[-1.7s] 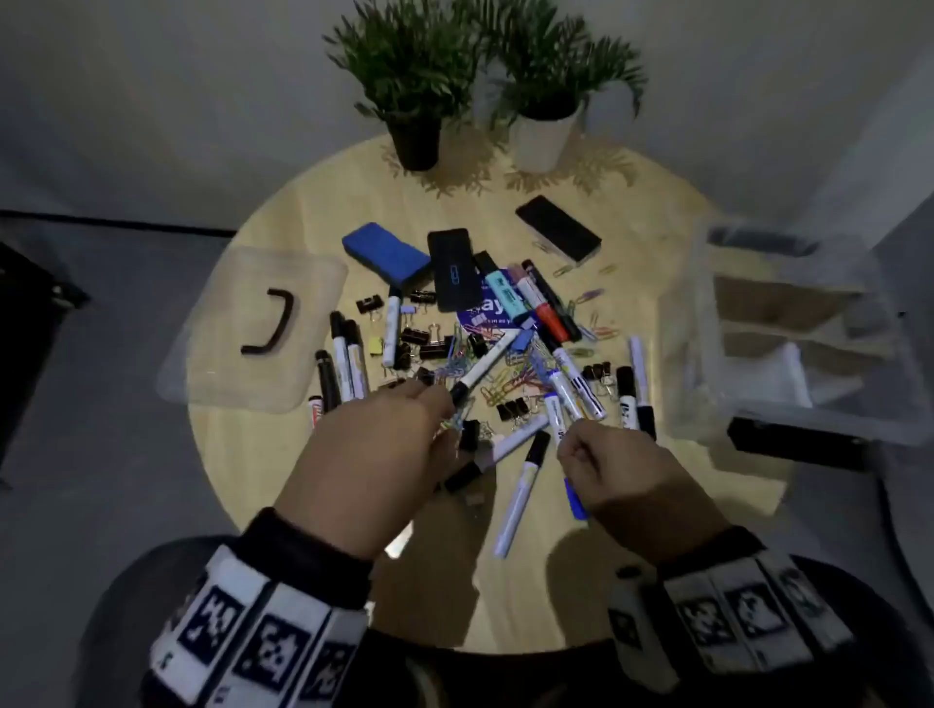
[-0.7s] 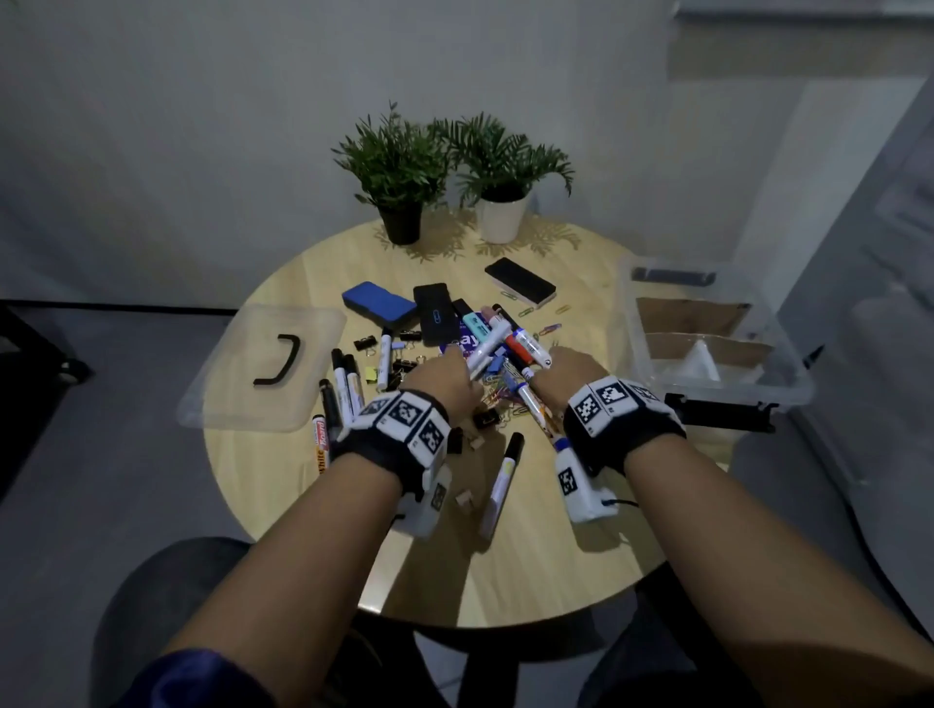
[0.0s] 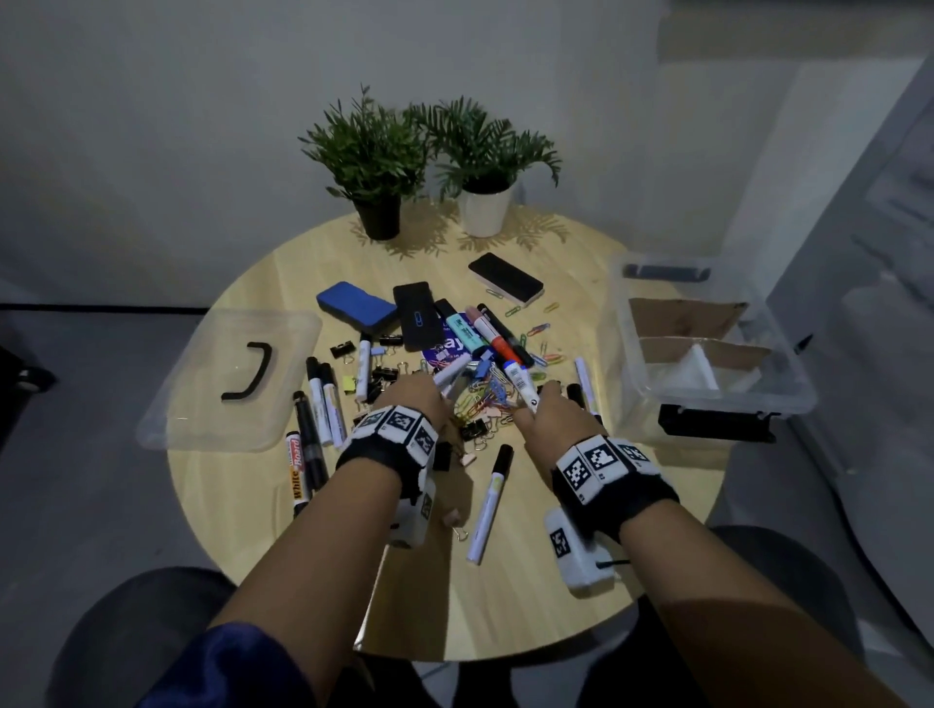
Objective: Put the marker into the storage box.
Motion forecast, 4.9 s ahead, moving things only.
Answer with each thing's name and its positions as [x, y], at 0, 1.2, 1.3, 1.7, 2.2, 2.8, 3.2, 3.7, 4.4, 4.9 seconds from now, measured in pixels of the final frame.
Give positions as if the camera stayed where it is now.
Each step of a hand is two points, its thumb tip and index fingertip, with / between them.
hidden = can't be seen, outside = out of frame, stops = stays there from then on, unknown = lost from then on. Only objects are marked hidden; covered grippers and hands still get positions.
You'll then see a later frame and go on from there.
white marker with black cap: [450, 371] [514, 351] [519, 342] [541, 333] [614, 252] [657, 277] hidden hidden hidden hidden
white marker with black cap: [457, 385] [532, 356] [541, 343] [564, 330] [629, 290] [699, 247] hidden hidden hidden hidden
white marker with blue cap: [527, 394] [659, 233] [663, 255] [671, 265] [681, 278] [694, 293] [694, 293] hidden hidden hidden
white marker with black cap: [518, 381] [645, 278] [656, 270] hidden hidden hidden hidden hidden hidden hidden
white marker with blue cap: [526, 403] [526, 403] [526, 403] [526, 403] [526, 403] [526, 403] [526, 403] [526, 403] [539, 278] [554, 124]
whiteboard marker with black cap: [576, 399] [576, 399] [576, 399] [576, 399] [576, 399] [576, 399] [576, 399] [576, 399] [579, 412] [618, 152]
left hand: [449, 392]/[451, 372] [513, 370]/[501, 373] [516, 357]/[512, 352] [540, 341]/[537, 325] [611, 260]/[609, 247] [656, 260]/[663, 243] [658, 304]/[661, 300] [554, 268]/[556, 261] [539, 419]/[543, 392] [562, 136]/[550, 134]
right hand: [520, 407]/[541, 404] [677, 249]/[667, 240] [686, 280]/[670, 272] [671, 275]/[663, 267] [705, 367]/[743, 338] [689, 373]/[748, 354] [699, 354]/[747, 346] [628, 315]/[643, 280] [582, 445]/[577, 425] [624, 164]/[642, 178]

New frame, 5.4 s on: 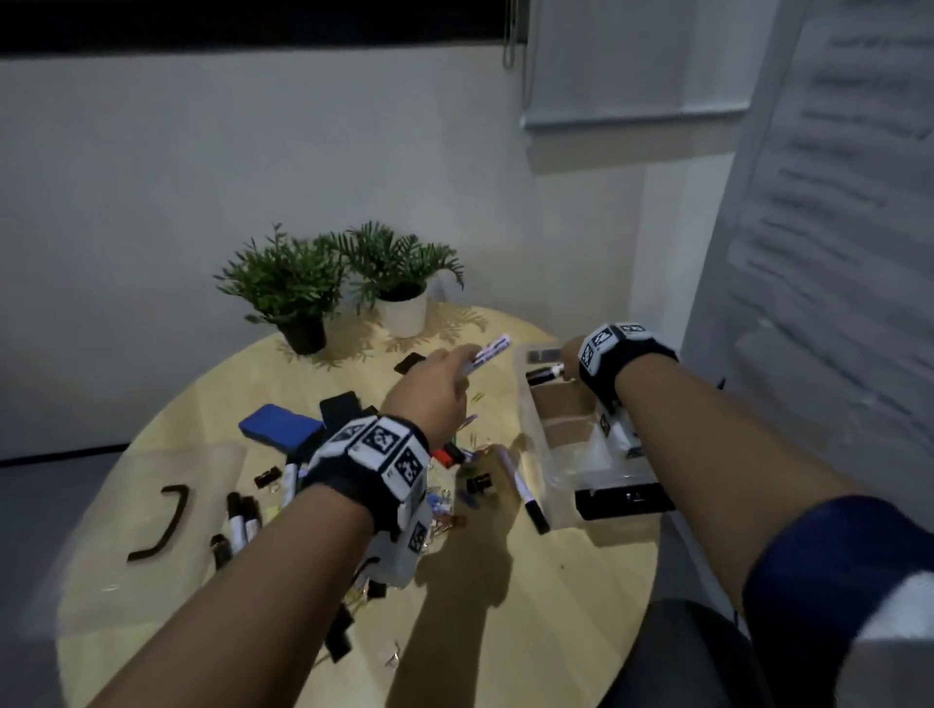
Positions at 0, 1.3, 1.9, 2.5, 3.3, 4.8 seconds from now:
slim white marker with black cap: [521, 489] [501, 459] [343, 439] [290, 475] [561, 324] hidden
white marker with black cap: [289, 482] [289, 482] [289, 482] [392, 420] [536, 334] hidden
black marker: [220, 550] [220, 550] [218, 561] [172, 597] [387, 406] hidden
left hand: [460, 374]/[480, 344] [287, 558]/[294, 538] [248, 575]/[228, 601] [210, 608]/[183, 626] [409, 418]/[403, 430] [547, 376]/[563, 362]
right hand: [555, 373]/[566, 371] [491, 492]/[492, 472] [346, 457]/[351, 447] [283, 496]/[313, 473] [565, 343]/[564, 339] [611, 410]/[638, 389]

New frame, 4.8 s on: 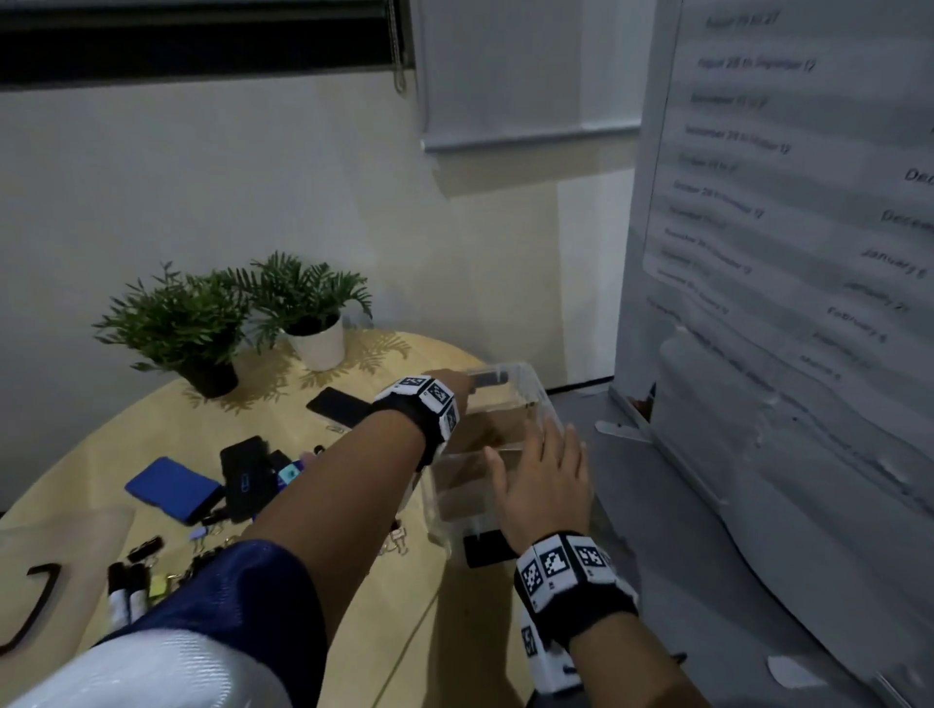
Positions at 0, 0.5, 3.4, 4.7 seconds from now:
white marker with black cap: [118, 596] [118, 596] [305, 540] [473, 406]
white marker with black cap: [139, 594] [139, 594] [318, 550] hidden
left hand: [452, 407]/[470, 390] [320, 531]/[333, 510] [279, 571]/[287, 563] [331, 448]/[336, 435]
right hand: [492, 448]/[530, 419] [421, 478]/[445, 441] [472, 384]/[472, 374] [512, 465]/[538, 423]

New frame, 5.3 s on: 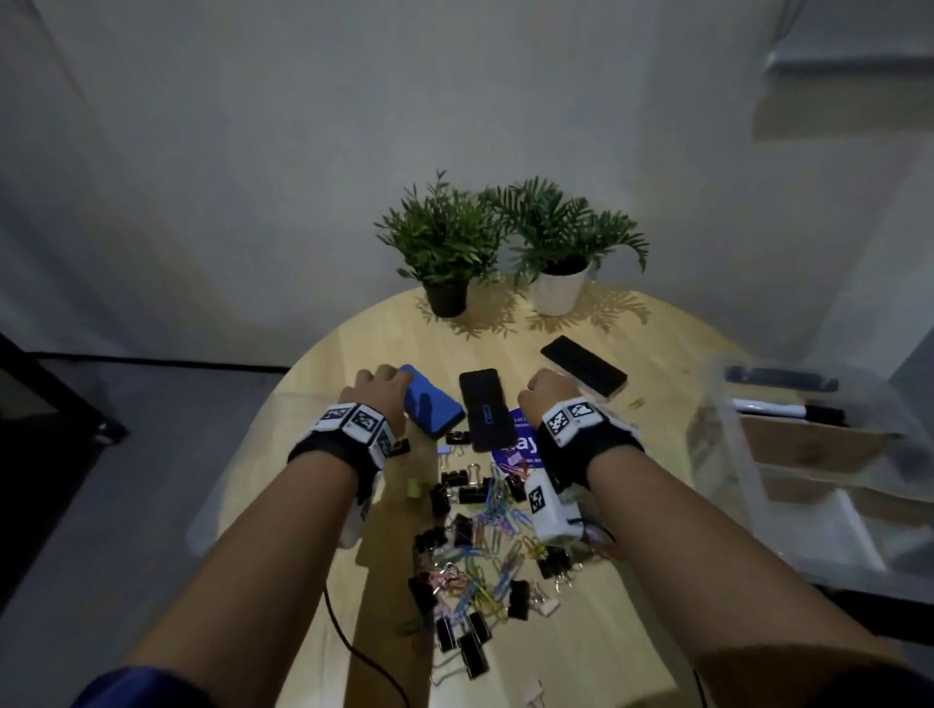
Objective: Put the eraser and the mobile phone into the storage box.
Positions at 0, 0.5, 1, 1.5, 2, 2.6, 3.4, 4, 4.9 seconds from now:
blue eraser: [429, 401] [424, 397] [435, 357] [465, 364] [479, 380] [434, 395] [455, 418] [743, 482] [883, 458]
black eraser: [487, 409] [476, 394] [497, 363] [489, 374] [504, 394] [457, 407] [486, 436] [643, 436] [903, 435]
black mobile phone: [584, 365] [584, 365] [584, 365] [584, 365] [584, 365] [574, 359] [510, 421] [753, 440] [858, 393]
left hand: [394, 412]/[408, 373] [418, 424]/[440, 386] [463, 342]/[439, 342] [512, 354]/[497, 350] [521, 368]/[524, 375] [480, 385]/[456, 379] [507, 400]/[518, 406] [733, 516]/[721, 414] [809, 463]/[786, 389]
right hand: [524, 388]/[536, 407] [466, 432]/[482, 390] [489, 391]/[502, 343] [520, 453]/[510, 412] [566, 493]/[549, 440] [589, 375]/[607, 345] [530, 466]/[519, 437] [712, 471]/[703, 455] outside/[920, 392]

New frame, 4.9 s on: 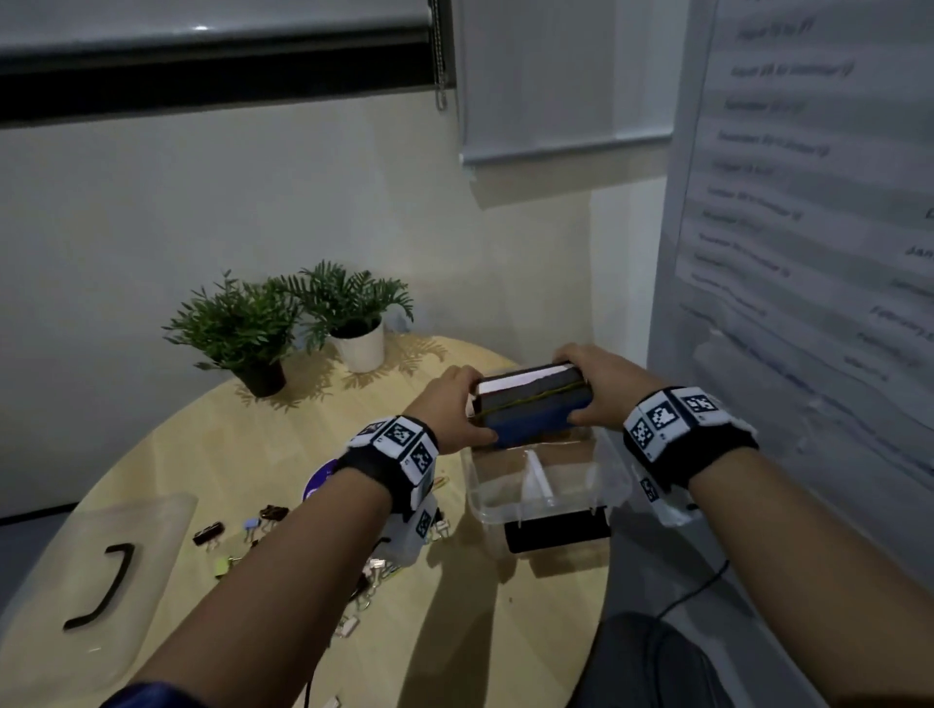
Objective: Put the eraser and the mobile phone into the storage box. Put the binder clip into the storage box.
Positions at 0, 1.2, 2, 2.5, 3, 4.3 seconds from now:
black binder clip: hidden hidden hidden [408, 532] [429, 519] hidden
black binder clip: [354, 587] [354, 587] [354, 587] [354, 587] [353, 584] [313, 602]
left hand: [497, 438]/[483, 389] [510, 450]/[492, 455] unknown
right hand: [567, 422]/[550, 370] [523, 430]/[523, 433] unknown

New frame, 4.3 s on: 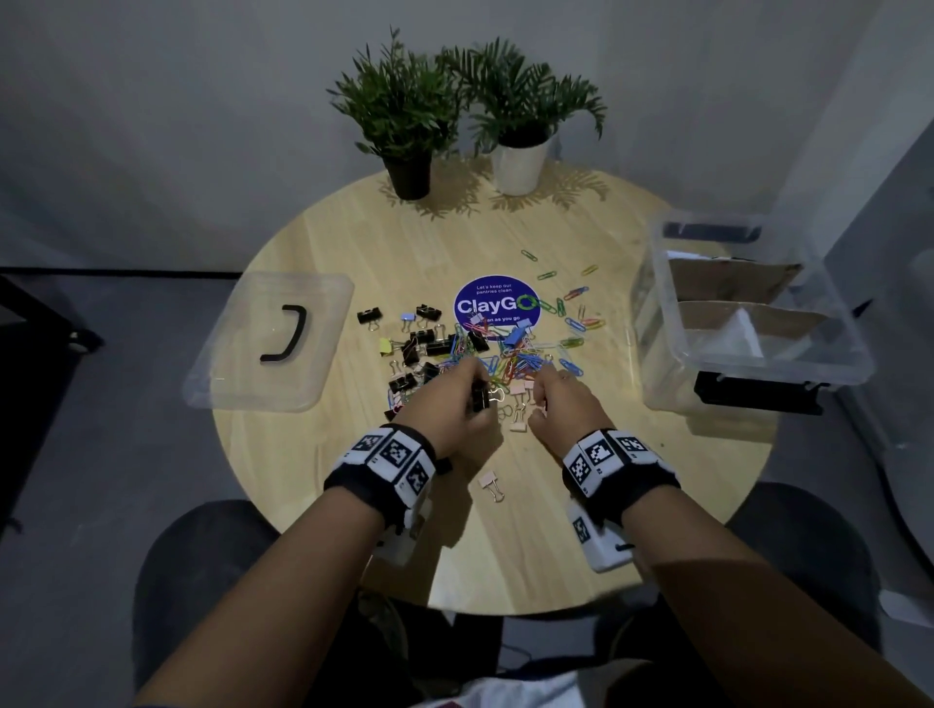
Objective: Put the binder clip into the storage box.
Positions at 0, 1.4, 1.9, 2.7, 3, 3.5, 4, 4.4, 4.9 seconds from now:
pink binder clip: [490, 485] [485, 467] [492, 458] hidden hidden hidden hidden hidden hidden
pink binder clip: [518, 420] [518, 420] [513, 468] hidden hidden hidden hidden hidden hidden
black binder clip: hidden hidden hidden hidden hidden [461, 461] [461, 461] [461, 461] [409, 452]
left hand: [492, 409]/[489, 382] [475, 467]/[473, 444] [478, 455]/[474, 439] [561, 411]/[556, 407] [560, 392]/[566, 392] [748, 331]/[734, 308] [772, 325]/[756, 290] [459, 384]/[463, 378] [429, 441]/[424, 438]
right hand: [539, 410]/[538, 397] [539, 432]/[516, 423] [532, 461]/[508, 466] [708, 314]/[692, 324] [711, 308]/[681, 301] [787, 320]/[831, 294] [782, 334]/[820, 305] [575, 364]/[566, 347] [456, 459]/[452, 448]

